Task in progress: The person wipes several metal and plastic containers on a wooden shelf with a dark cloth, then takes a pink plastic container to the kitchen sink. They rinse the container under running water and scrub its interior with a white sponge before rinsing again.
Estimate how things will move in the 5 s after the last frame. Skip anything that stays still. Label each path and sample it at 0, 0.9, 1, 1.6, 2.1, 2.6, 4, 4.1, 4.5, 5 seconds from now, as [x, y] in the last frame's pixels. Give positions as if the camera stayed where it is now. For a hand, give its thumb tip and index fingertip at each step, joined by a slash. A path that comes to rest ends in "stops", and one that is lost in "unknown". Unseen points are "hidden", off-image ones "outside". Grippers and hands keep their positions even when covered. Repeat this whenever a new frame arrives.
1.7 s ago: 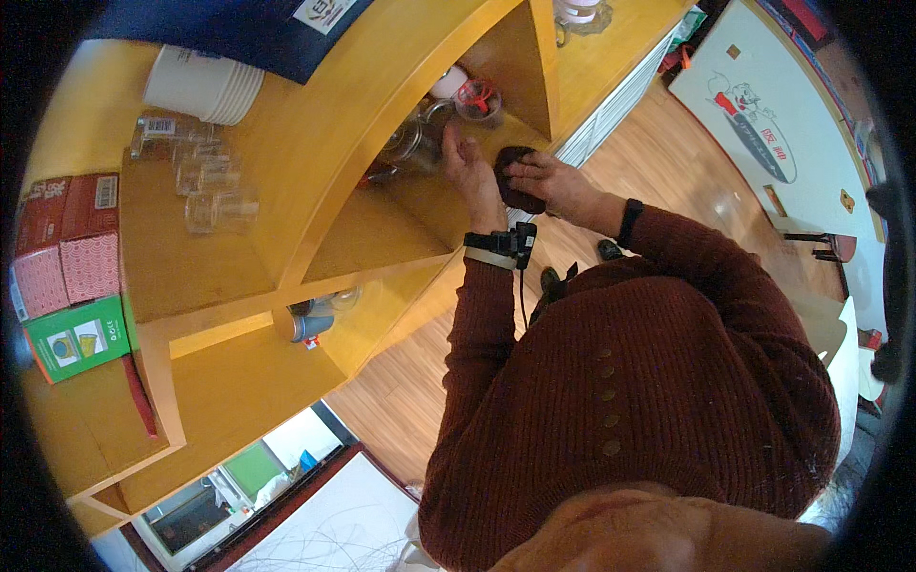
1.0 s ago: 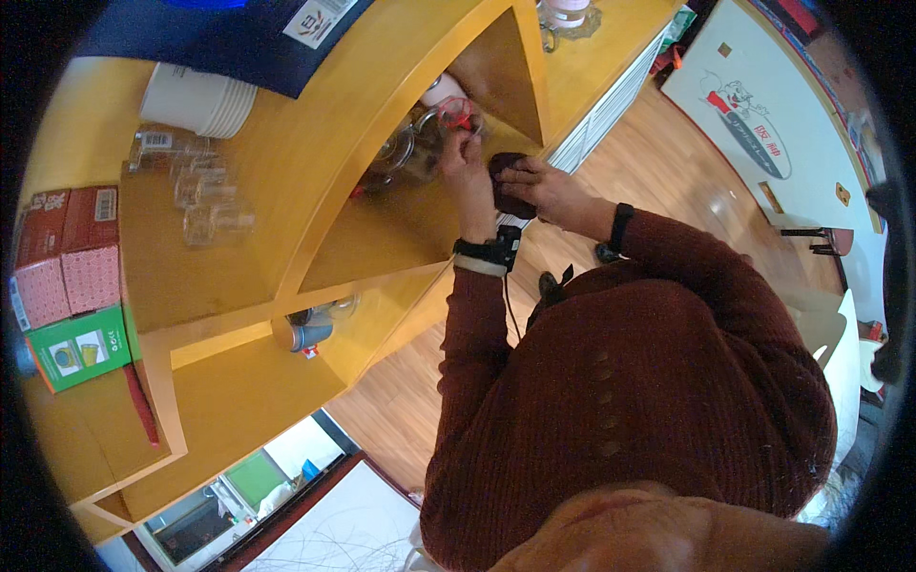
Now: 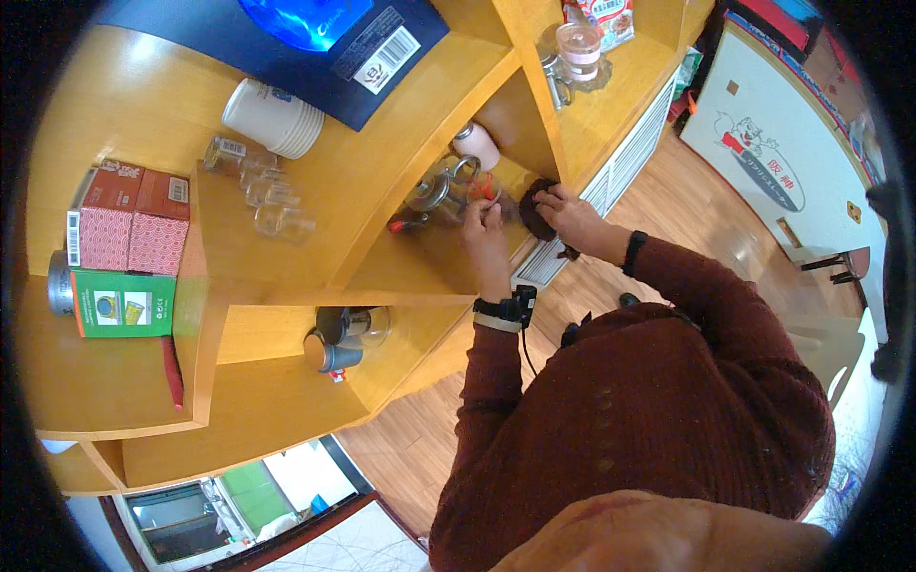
dark brown cloth: [538, 210] [563, 154] [562, 158] [550, 155] [598, 115] [563, 170] [592, 137] [593, 146] [630, 130] [655, 43]
clear cup with red insert: [490, 194] [478, 174] [478, 181] [479, 184] [479, 184] [479, 184] [479, 184] [479, 184] [479, 184] hidden
red and white snack bag: [607, 20] [607, 20] [607, 20] [607, 20] [607, 20] [607, 20] [607, 20] [607, 20] [607, 20] outside
left hand: [493, 206]/[489, 203] [494, 194]/[482, 181] [493, 200]/[474, 182] [508, 255]/[479, 237] [519, 270]/[497, 241] [509, 275]/[492, 238] [508, 269]/[493, 235] [508, 267]/[494, 236] [511, 273]/[488, 239] [506, 276]/[478, 242]
right hand: [555, 224]/[541, 210] [560, 132]/[550, 96] [559, 156]/[546, 122] [559, 194]/[547, 162] [609, 124]/[596, 106] [573, 186]/[560, 172] [601, 150]/[589, 136] [604, 155]/[589, 143] [616, 94]/[606, 78] outside

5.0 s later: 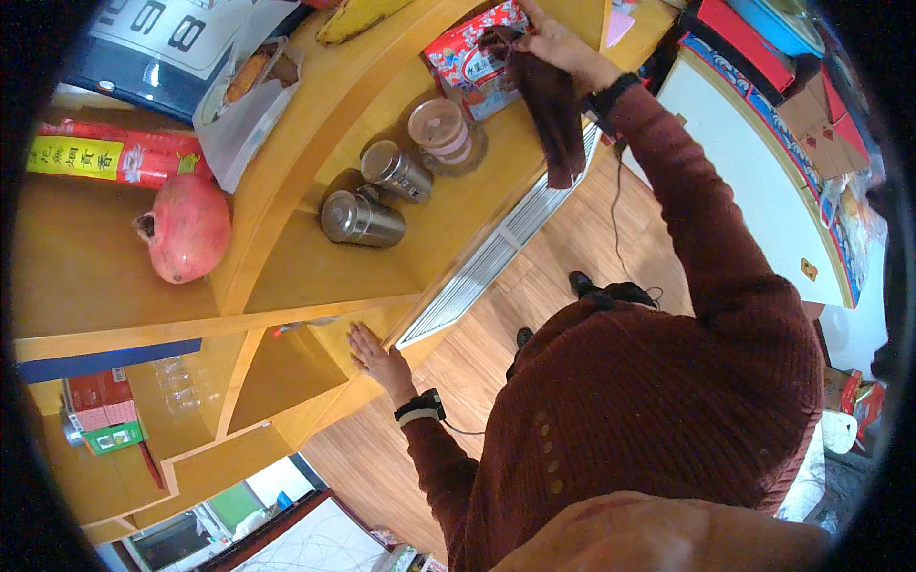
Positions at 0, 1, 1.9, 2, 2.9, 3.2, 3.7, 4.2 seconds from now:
dark brown cloth: [551, 107] [610, 155] [657, 37] [653, 45] [575, 150] [509, 114] [491, 110] [500, 94]
red and white snack bag: [477, 63] [567, 118] [624, 13] [619, 20] [635, 12] stops
right hand: [513, 33]/[508, 21] [626, 112]/[616, 106] outside outside [591, 92]/[586, 72] [518, 150]/[496, 130] [486, 141]/[474, 127] [520, 121]/[497, 110]

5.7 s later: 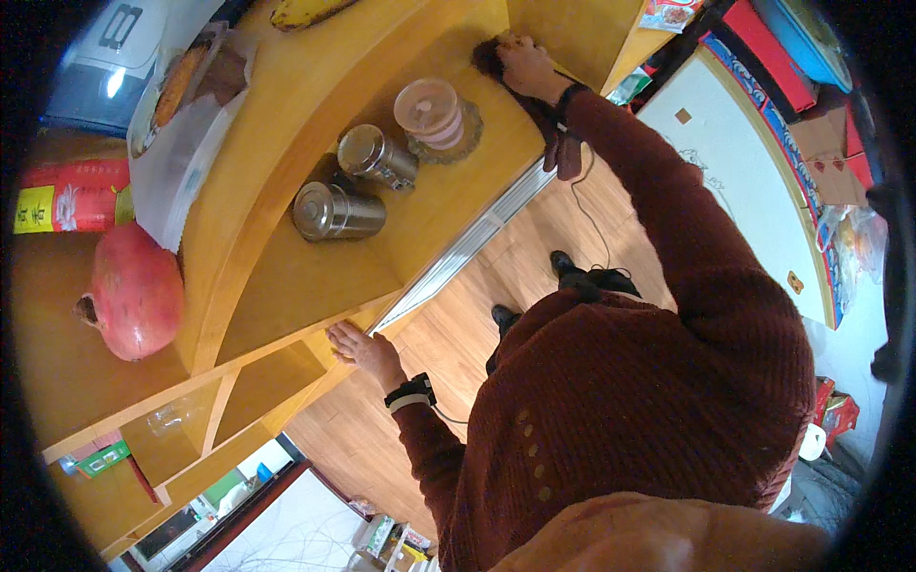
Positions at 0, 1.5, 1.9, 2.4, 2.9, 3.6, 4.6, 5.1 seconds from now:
dark brown cloth: [505, 69] [506, 211] [509, 159] [527, 150] [517, 144] [501, 341] [433, 435] [454, 462]
clear plastic container with pink band: [432, 114] [432, 114] [432, 114] [436, 106] [443, 110] [438, 324] [407, 460] [435, 477]
clear round plastic lid: [426, 106] [426, 106] [426, 106] [428, 93] [435, 86] [429, 308] [393, 455] [422, 473]
left hand: [373, 336]/[334, 320] [370, 330]/[334, 311] [368, 332]/[337, 311] [367, 331]/[337, 310] [378, 338]/[340, 325] [481, 349]/[439, 289] [437, 436]/[389, 450] [472, 470]/[426, 457]
right hand: [503, 74]/[499, 57] [481, 175]/[468, 154] [492, 131]/[484, 119] [442, 114]/[423, 66] [448, 104]/[427, 70] [471, 332]/[397, 278] [391, 436]/[367, 431] [431, 464]/[420, 463]

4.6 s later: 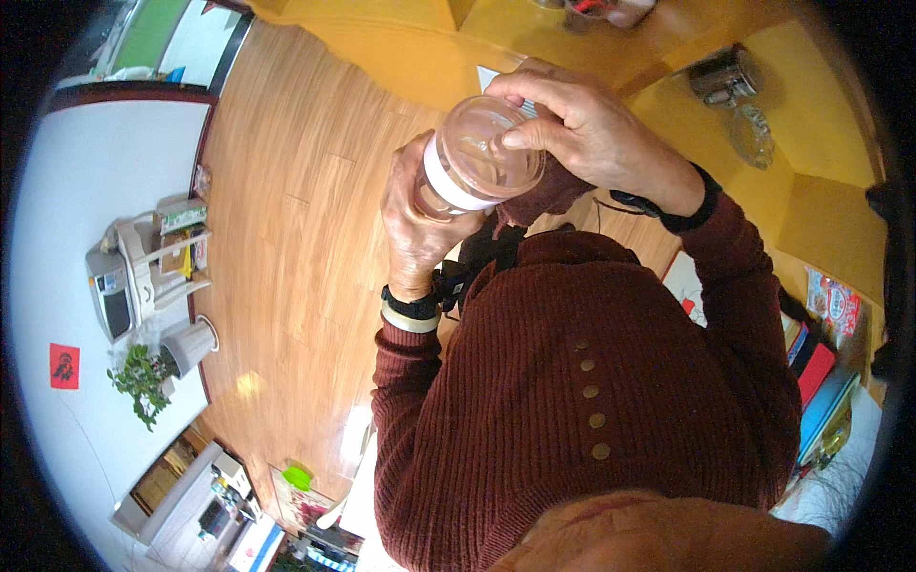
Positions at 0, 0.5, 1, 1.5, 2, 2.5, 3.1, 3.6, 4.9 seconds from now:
dark brown cloth: [548, 192] [487, 234] [502, 248] [527, 248] [540, 283] [457, 271] [322, 250] [287, 251] [183, 112]
clear plastic container with pink band: [467, 169] [417, 221] [437, 230] [454, 238] [476, 285] [415, 286] [276, 300] [257, 297] [122, 169]
clear round plastic lid: [491, 144] [428, 199] [453, 206] [445, 209] [459, 279] [331, 270] [222, 237] [212, 241] [145, 107]
left hand: [490, 194]/[440, 137] [442, 261]/[414, 193] [450, 277]/[437, 200] [471, 277]/[451, 197] [492, 324]/[465, 242] [448, 321]/[406, 243] [321, 324]/[287, 269] [290, 309]/[273, 272] [131, 163]/[112, 180]
right hand: [510, 132]/[493, 94] [451, 204]/[449, 189] [492, 223]/[480, 200] [507, 224]/[486, 190] [494, 238]/[490, 226] [376, 184]/[377, 187] [225, 165]/[249, 188] [216, 194]/[234, 201] [165, 75]/[172, 84]

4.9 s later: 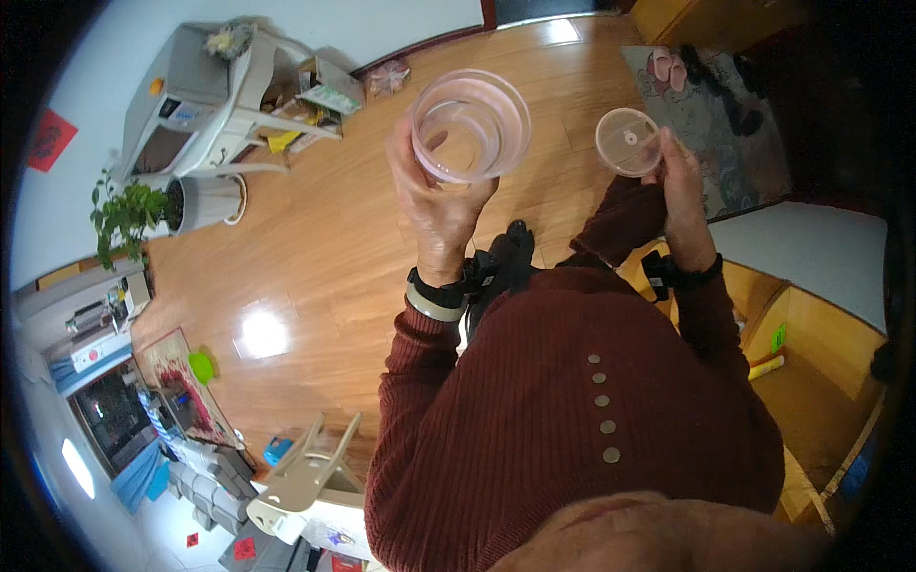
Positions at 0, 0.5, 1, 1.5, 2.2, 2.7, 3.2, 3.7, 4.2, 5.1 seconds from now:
dark brown cloth: [623, 219] [610, 45] outside outside hidden hidden hidden outside outside outside
clear plastic container with pink band: [468, 130] outside outside outside hidden hidden hidden outside outside outside
clear round plastic lid: [630, 142] outside outside hidden hidden hidden hidden hidden outside outside
left hand: [502, 162]/[417, 107] [521, 11]/outside outside outside unknown
right hand: [666, 126]/[644, 139] [638, 16]/[626, 27] outside outside unknown

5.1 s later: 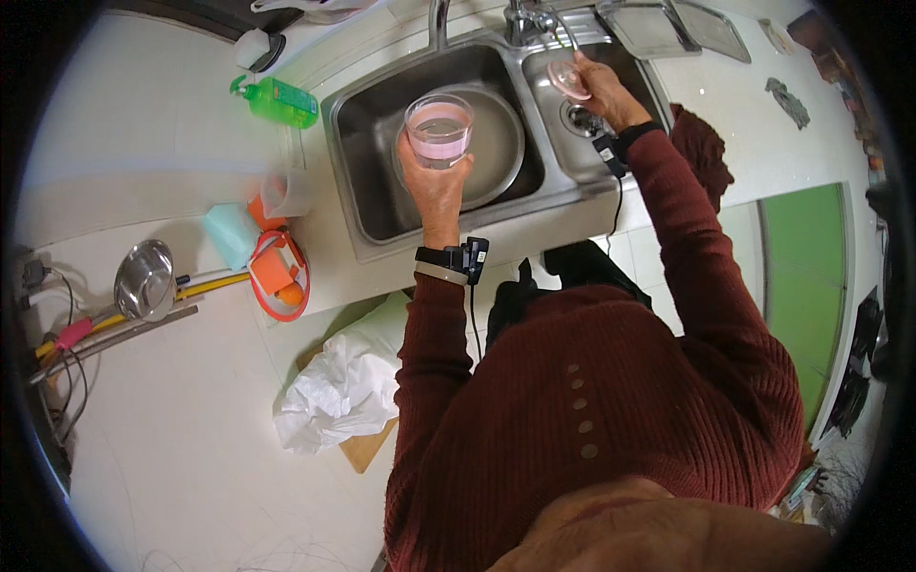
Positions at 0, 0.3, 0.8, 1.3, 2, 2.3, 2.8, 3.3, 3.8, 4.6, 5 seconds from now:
clear plastic container with pink band: [439, 132] [430, 102] [434, 104] [435, 114] [428, 133] [410, 146] [426, 153] [422, 165] [455, 150] [446, 157] [546, 133]
clear round plastic lid: [568, 80] [535, 56] [560, 49] [559, 66] [473, 129] [458, 136] [461, 130] [647, 101] [723, 83] stops
chrome faucet handle: [545, 21] [532, 24] [541, 29] [538, 36] [529, 41] [529, 41] hidden hidden hidden hidden hidden
left hand: [470, 156]/[414, 125] [457, 123]/[409, 99] [457, 123]/[419, 96] [459, 130]/[430, 110] [432, 158]/[409, 117] [407, 171]/[392, 129] [420, 178]/[408, 137] [431, 188]/[414, 156] [453, 173]/[428, 123] [450, 183]/[424, 133] [443, 178]/[428, 147]
right hand: [576, 53]/[563, 68] [549, 37]/[538, 54] [571, 38]/[562, 48] [573, 47]/[565, 57] [485, 128]/[485, 128] [470, 139]/[471, 135] [477, 143]/[469, 123] [664, 116]/[664, 92] [458, 135]/[462, 130] [462, 132]/[464, 136] [573, 122]/[564, 130]

